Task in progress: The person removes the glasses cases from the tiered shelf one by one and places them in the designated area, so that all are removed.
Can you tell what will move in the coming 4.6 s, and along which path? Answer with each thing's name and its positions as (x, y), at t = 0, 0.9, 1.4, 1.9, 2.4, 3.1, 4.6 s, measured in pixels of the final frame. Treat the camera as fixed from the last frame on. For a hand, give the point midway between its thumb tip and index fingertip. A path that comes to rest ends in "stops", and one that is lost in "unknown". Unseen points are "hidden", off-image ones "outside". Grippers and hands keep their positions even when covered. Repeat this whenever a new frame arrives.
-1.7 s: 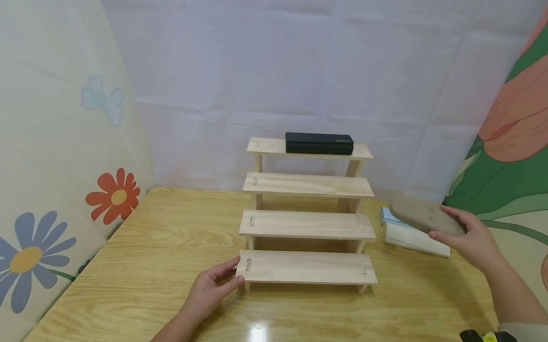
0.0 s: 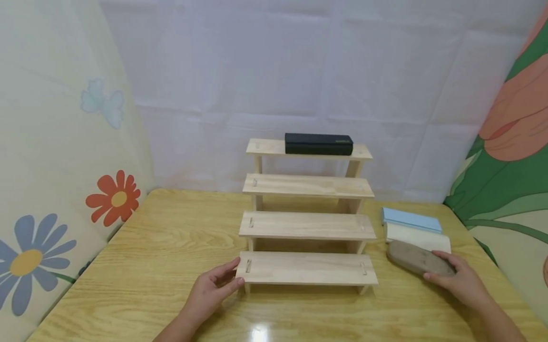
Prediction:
right hand: (408, 259) (413, 257) (420, 256) (421, 255) (422, 253) (414, 235) (380, 185)

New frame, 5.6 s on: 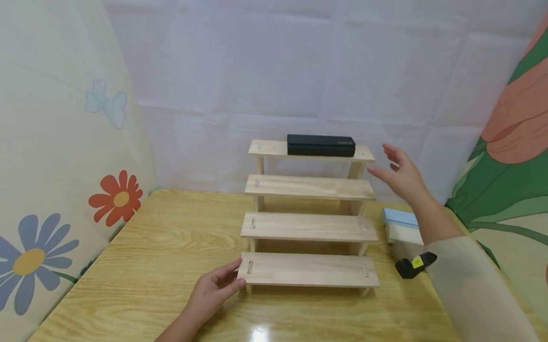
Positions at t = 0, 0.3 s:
right hand: (357, 154) (348, 145)

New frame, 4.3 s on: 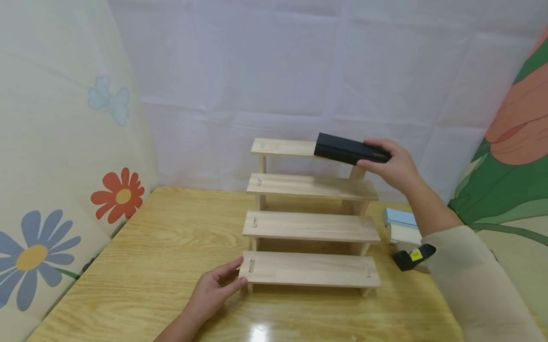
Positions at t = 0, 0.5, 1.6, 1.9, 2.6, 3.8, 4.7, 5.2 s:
black rectangular glasses case: (352, 151) (370, 159) (413, 187) (421, 196) (437, 223) (442, 271) (435, 284) (435, 284)
right hand: (341, 151) (360, 160) (403, 187) (410, 197) (425, 224) (430, 271) (421, 282) (419, 284)

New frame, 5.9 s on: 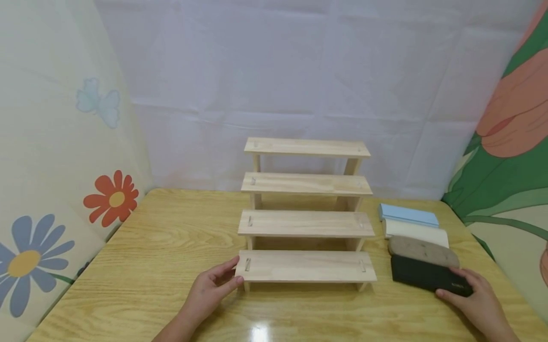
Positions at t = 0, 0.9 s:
right hand: (423, 273) (428, 262)

